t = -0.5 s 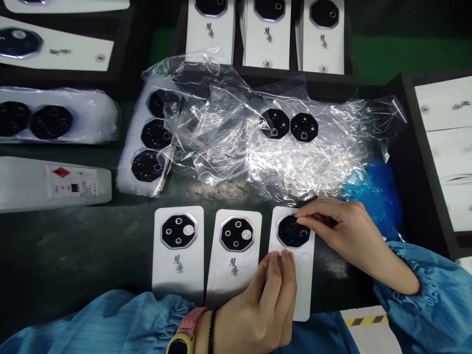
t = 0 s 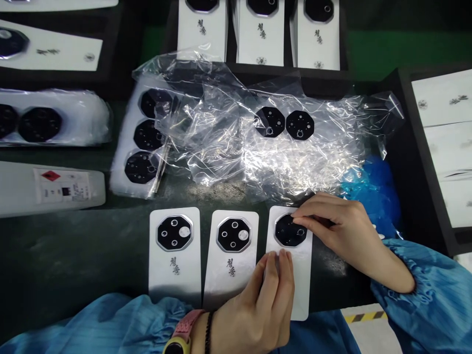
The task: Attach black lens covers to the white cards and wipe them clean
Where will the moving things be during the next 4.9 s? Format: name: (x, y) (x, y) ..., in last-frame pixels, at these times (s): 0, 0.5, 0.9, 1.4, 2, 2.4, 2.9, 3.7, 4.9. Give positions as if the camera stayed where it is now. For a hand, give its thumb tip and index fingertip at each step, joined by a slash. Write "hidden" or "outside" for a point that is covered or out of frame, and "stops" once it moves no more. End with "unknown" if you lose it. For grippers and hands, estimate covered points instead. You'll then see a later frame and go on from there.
right hand: (293, 215)/(292, 220) (295, 212)/(291, 219) (297, 216)/(290, 222) (307, 216)/(290, 221) (306, 218)/(289, 220) (306, 221)/(293, 228) (319, 207)/(309, 215) unknown

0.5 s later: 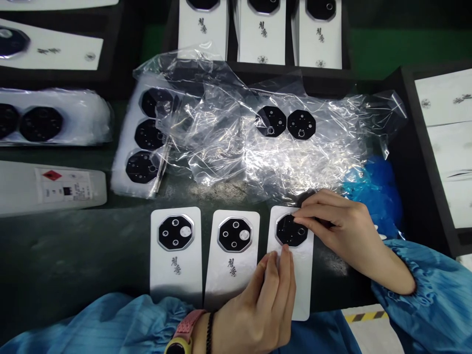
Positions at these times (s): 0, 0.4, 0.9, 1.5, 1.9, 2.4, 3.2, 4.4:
right hand: (296, 212)/(293, 219) (299, 217)/(292, 222) (308, 216)/(291, 221) (307, 218)/(290, 220) (307, 221)/(294, 228) (320, 207)/(310, 215) unknown

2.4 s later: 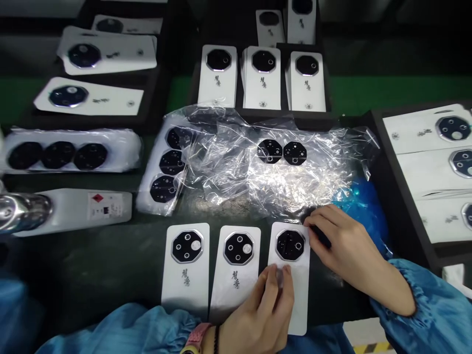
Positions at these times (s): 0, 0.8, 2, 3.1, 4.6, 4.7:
black octagonal lens cover: (290, 245) hidden hidden outside outside outside
white card with camera ring: (288, 277) outside hidden outside outside outside

